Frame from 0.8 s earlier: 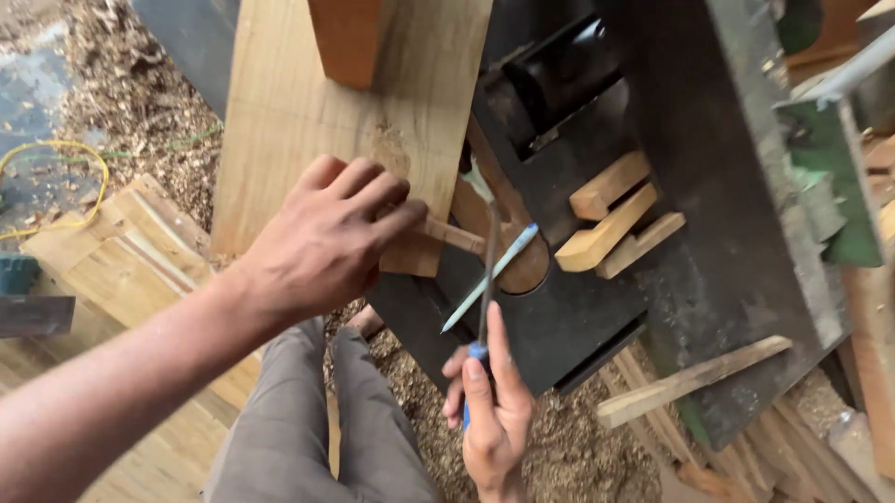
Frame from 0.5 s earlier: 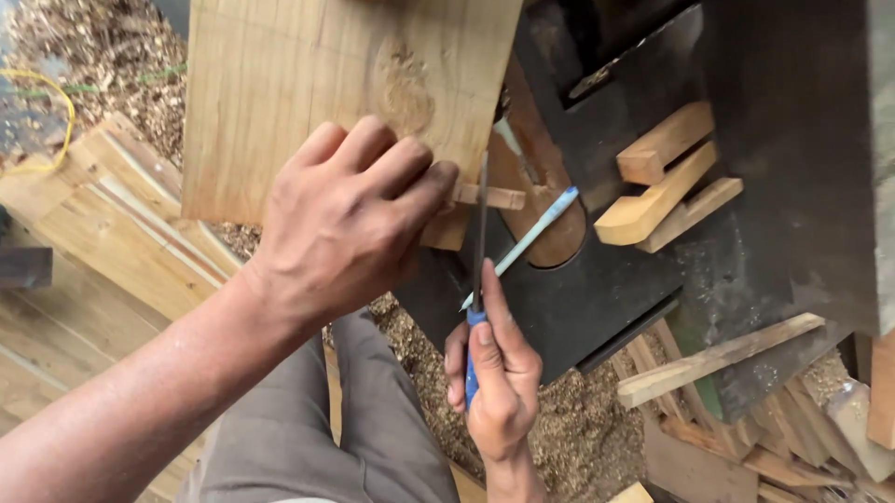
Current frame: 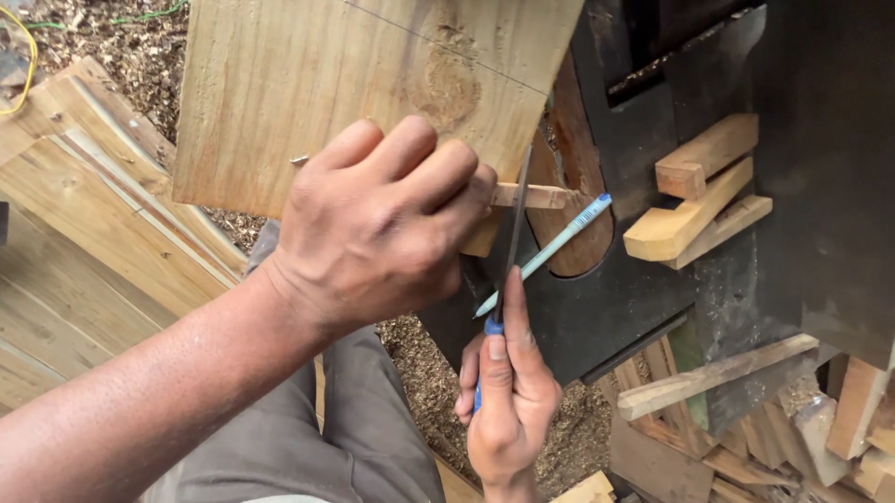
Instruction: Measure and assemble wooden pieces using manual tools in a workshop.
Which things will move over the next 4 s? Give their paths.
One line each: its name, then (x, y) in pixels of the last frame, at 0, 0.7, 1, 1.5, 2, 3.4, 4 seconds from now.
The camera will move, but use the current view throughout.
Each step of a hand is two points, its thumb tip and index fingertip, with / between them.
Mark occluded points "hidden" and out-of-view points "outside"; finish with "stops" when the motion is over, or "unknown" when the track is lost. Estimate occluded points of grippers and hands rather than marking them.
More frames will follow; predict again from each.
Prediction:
blue-handled metal file: (505, 279) (521, 224) (515, 210) (615, 346) (632, 422) hidden hidden
small thin wooden stick: (515, 196) (508, 199) (506, 192) (479, 235) hidden hidden hidden
left hand: (455, 210)/(470, 178) (465, 233)/(457, 215) (448, 243)/(466, 195) (437, 245)/(437, 221) unknown
right hand: (497, 339)/(509, 280) (507, 283)/(533, 218) (499, 278)/(530, 211) (580, 366)/(644, 312) (574, 419)/(642, 393) unknown

